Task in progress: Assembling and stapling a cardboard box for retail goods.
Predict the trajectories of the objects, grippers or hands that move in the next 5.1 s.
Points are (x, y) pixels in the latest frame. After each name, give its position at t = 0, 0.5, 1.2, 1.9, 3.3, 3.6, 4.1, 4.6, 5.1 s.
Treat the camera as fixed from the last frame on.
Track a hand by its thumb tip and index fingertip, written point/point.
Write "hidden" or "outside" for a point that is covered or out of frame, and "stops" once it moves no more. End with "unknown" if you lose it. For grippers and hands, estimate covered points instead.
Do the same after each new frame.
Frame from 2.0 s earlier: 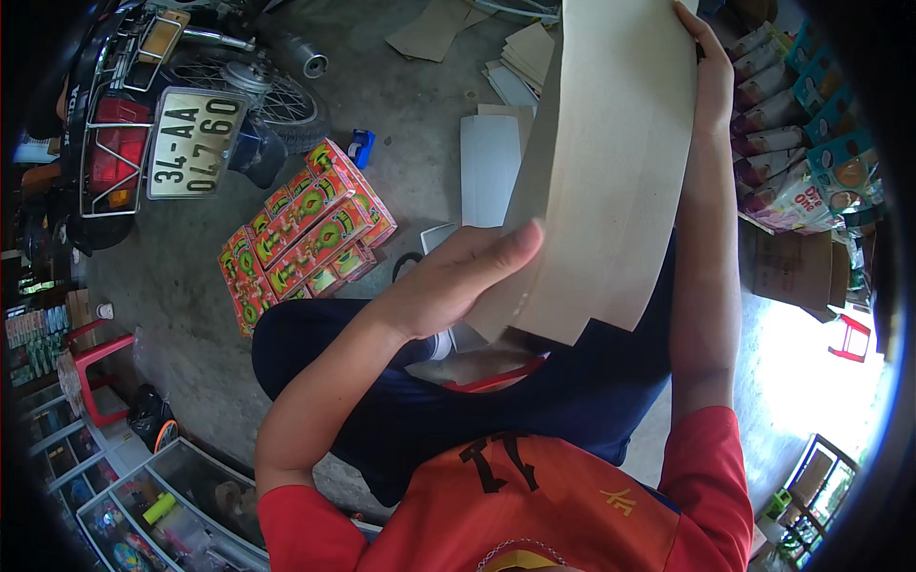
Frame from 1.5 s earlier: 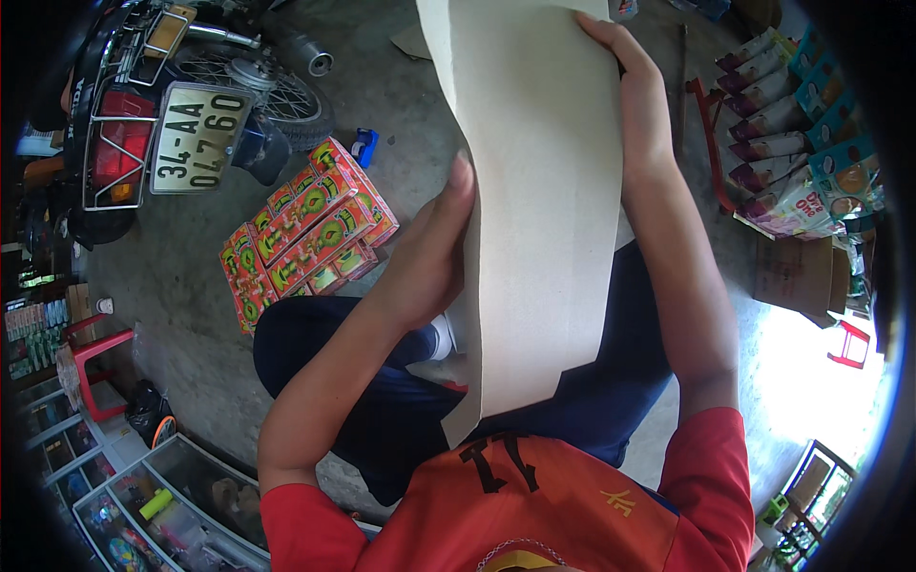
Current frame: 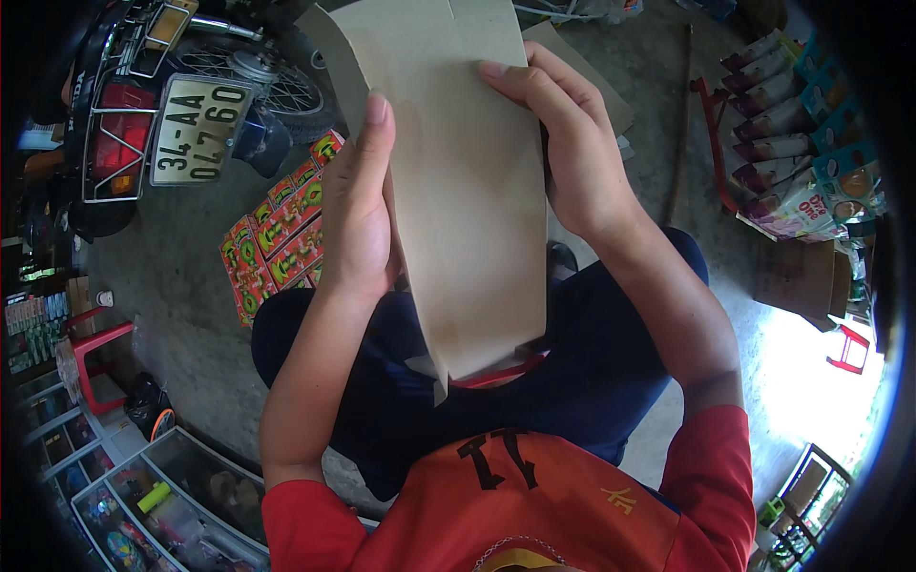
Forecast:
beige cardboard box blank: (458, 186) (466, 129) (415, 120) (454, 121) (441, 142) (452, 136) (433, 143) (435, 122) (406, 127)
blue and black stapler: hidden (534, 108) (489, 153) (545, 91) (533, 106) (523, 122) (533, 100) (510, 136) (531, 102)
left hand: (351, 95)/(416, 90) (453, 140)/(433, 86) (431, 140)/(404, 87) (441, 141)/(443, 109) (416, 131)/(435, 113) (459, 156)/(448, 110) (395, 123)/(428, 110) (427, 133)/(433, 110) (271, 120)/(388, 77)
right hand: (495, 66)/(464, 77) (480, 94)/(498, 75) (452, 133)/(474, 99) (485, 92)/(503, 83) (481, 114)/(499, 93) (483, 120)/(511, 105) (477, 113)/(494, 104) (477, 134)/(499, 108) (473, 123)/(486, 106)

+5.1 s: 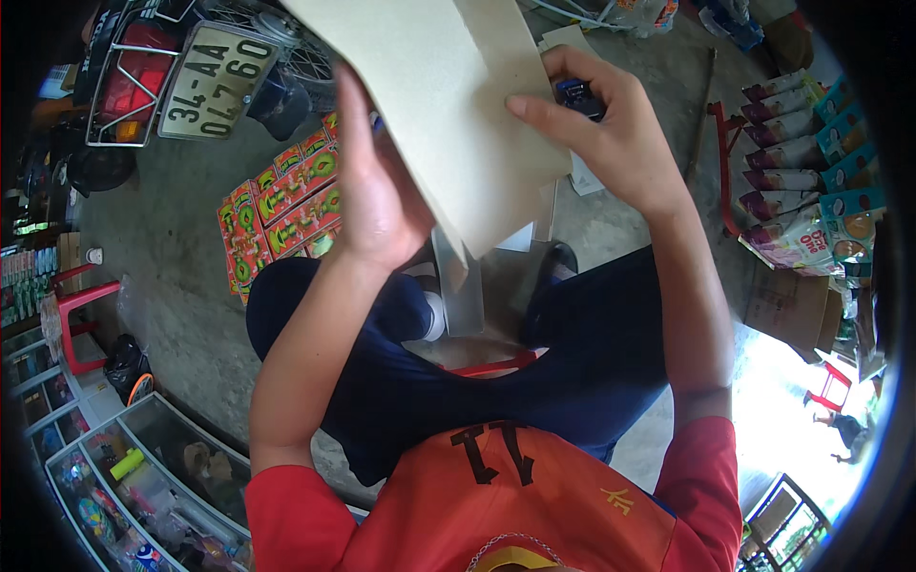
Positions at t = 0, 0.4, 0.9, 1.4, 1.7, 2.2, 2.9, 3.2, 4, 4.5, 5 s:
beige cardboard box blank: (451, 100) (439, 113) (360, 112) (331, 108) (312, 108) (376, 99) (308, 114) (307, 117) (326, 161) (364, 146) (472, 166)
blue and black stapler: (577, 97) (553, 121) (537, 135) (517, 169) (522, 170) (522, 164) (515, 183) (517, 184) (526, 201) (533, 193) (611, 163)
left hand: (319, 65)/(435, 49) (324, 76)/(455, 62) (236, 103)/(394, 41) (221, 103)/(385, 66) (193, 121)/(352, 52) (257, 106)/(371, 47) (189, 108)/(326, 45) (192, 95)/(342, 41) (139, 133)/(257, 62) (193, 94)/(334, 16) (473, 108)/(510, 100)
right hand: (519, 107)/(529, 93) (496, 119)/(518, 58) (472, 149)/(481, 96) (458, 179)/(467, 149) (469, 168)/(476, 149) (477, 152)/(493, 144) (476, 178)/(485, 166) (478, 183)/(487, 173) (490, 212)/(501, 196) (496, 204)/(506, 192) (529, 71)/outside

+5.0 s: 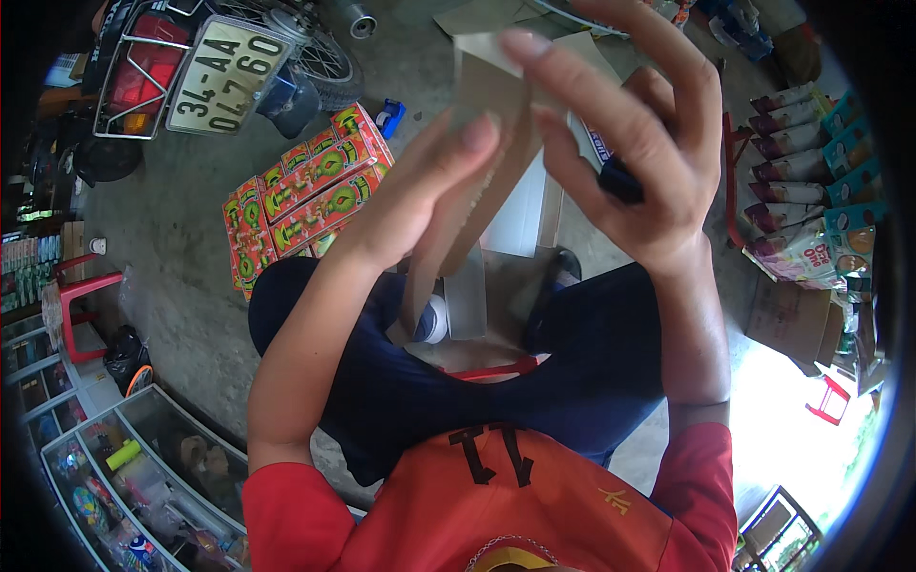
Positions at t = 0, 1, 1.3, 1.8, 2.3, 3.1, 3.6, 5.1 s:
beige cardboard box blank: (479, 172) (484, 153) (462, 160) (477, 169) (508, 187) (497, 181) (477, 196) (423, 170)
blue and black stapler: (618, 174) (637, 98) (597, 147) (605, 155) (631, 140) (641, 117) (602, 155) (601, 124)
left hand: (482, 114)/(519, 106) (418, 108)/(493, 130) (365, 78)/(465, 63) (397, 79)/(504, 78) (440, 107)/(526, 106) (420, 85)/(512, 89) (406, 73)/(504, 69) (441, 116)/(421, 39)
right hand: (540, 80)/(568, 8) (555, 92)/(579, 15) (545, 121)/(512, 96) (533, 115)/(538, 39) (550, 130)/(551, 48) (555, 103)/(549, 63) (531, 131)/(517, 111) (611, 66)/(595, 34)

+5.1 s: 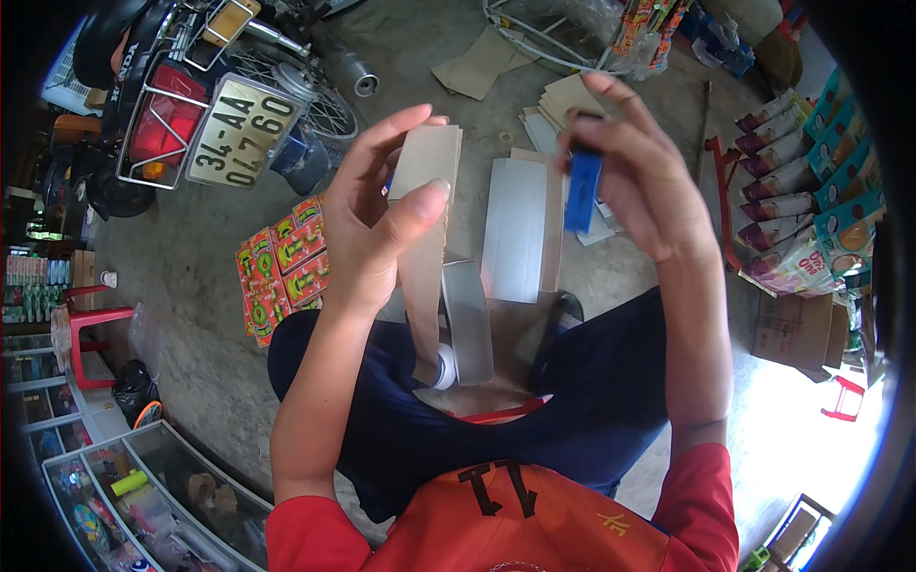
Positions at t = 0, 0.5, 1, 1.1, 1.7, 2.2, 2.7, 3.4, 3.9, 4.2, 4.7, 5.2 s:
beige cardboard box blank: (425, 236) (446, 199) (476, 216) (478, 219) (472, 218) (472, 222) (501, 248) (503, 268) (487, 213) (489, 164) (379, 213) (449, 220)
blue and black stapler: (582, 179) (541, 204) (539, 230) (543, 231) (530, 237) (545, 217) (562, 204) (559, 210) (578, 184) (524, 257) (479, 383) (579, 199)
left hand: (438, 191)/(418, 113) (495, 242)/(406, 110) (514, 264)/(471, 147) (517, 265)/(474, 148) (516, 265)/(472, 140) (519, 277)/(466, 148) (530, 298)/(511, 181) (539, 302)/(531, 194) (525, 277)/(476, 142) (362, 125)/(410, 127) (254, 137)/(340, 102) (431, 153)/(458, 150)
right hand: (586, 126)/(575, 90) (539, 124)/(501, 189) (529, 185)/(503, 189) (530, 181)/(499, 173) (531, 198)/(522, 193) (542, 150)/(517, 205) (564, 121)/(528, 176) (563, 129)/(528, 165) (508, 191)/(509, 186) (491, 276)/(492, 242) (489, 378)/(457, 360) (525, 171)/(526, 96)

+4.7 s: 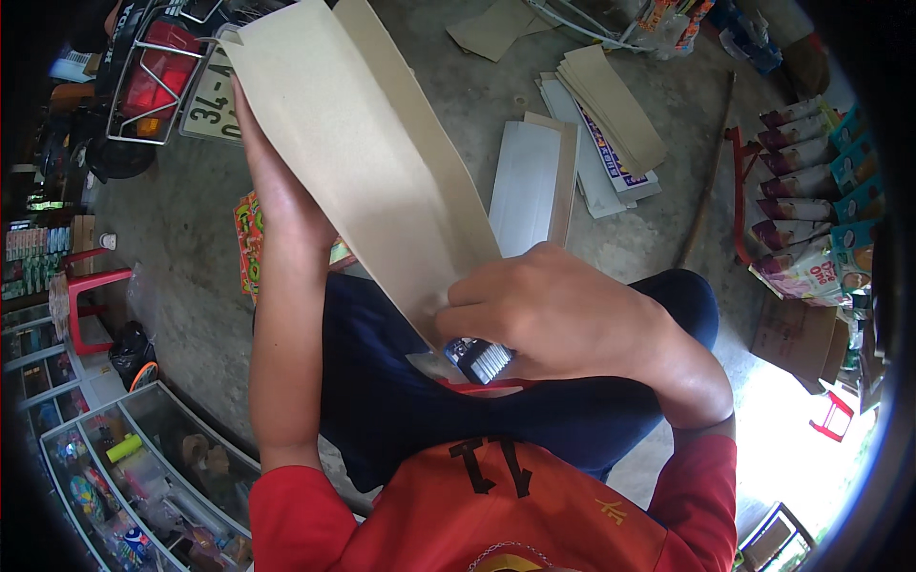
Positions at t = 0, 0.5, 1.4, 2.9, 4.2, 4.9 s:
beige cardboard box blank: (379, 164) (457, 177) (484, 127) (477, 209) (449, 226) (435, 195)
blue and black stapler: (478, 357) (609, 163) (565, 195) (575, 186) (565, 203) (583, 169)
left hand: (246, 83)/(344, 47) (442, 100)/(471, 102) (483, 221)/(528, 186) (399, 148)/(488, 137) (375, 110)/(490, 100) (432, 135)/(428, 68)
right hand: (489, 352)/(456, 332) (549, 127)/(558, 39) (492, 231)/(495, 161) (543, 189)/(524, 144) (527, 202)/(496, 136) (536, 116)/(509, 160)

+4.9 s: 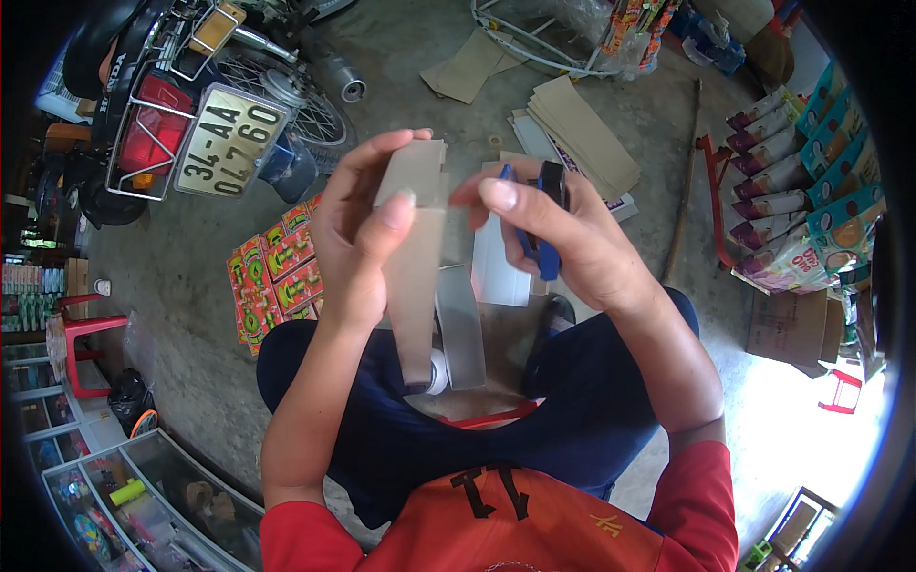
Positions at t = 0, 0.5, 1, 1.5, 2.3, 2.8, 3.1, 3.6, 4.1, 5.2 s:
beige cardboard box blank: (415, 250) (448, 213) (467, 213) (472, 221) (469, 222) (459, 214) (460, 218) (459, 216) (463, 224) (475, 246)
blue and black stapler: (544, 214) (553, 206) (532, 196) (536, 198) (539, 188) (547, 201) (543, 195) (532, 205) (524, 218) (517, 245)
left hand: (408, 199)/(401, 131) (467, 239)/(421, 142) (470, 248)/(437, 145) (477, 255)/(451, 170) (475, 249)/(443, 163) (474, 247)/(445, 160) (471, 247)/(446, 162) (468, 247)/(446, 159) (474, 254)/(459, 169) (492, 279)/(486, 213)
right hand: (496, 175)/(479, 212) (492, 209)/(495, 222) (486, 217)/(495, 216) (483, 229)/(498, 219) (486, 206)/(494, 198) (548, 113)/(513, 187) (543, 117)/(516, 193) (521, 139)/(517, 205) (501, 168)/(528, 212) (506, 215)/(514, 217)

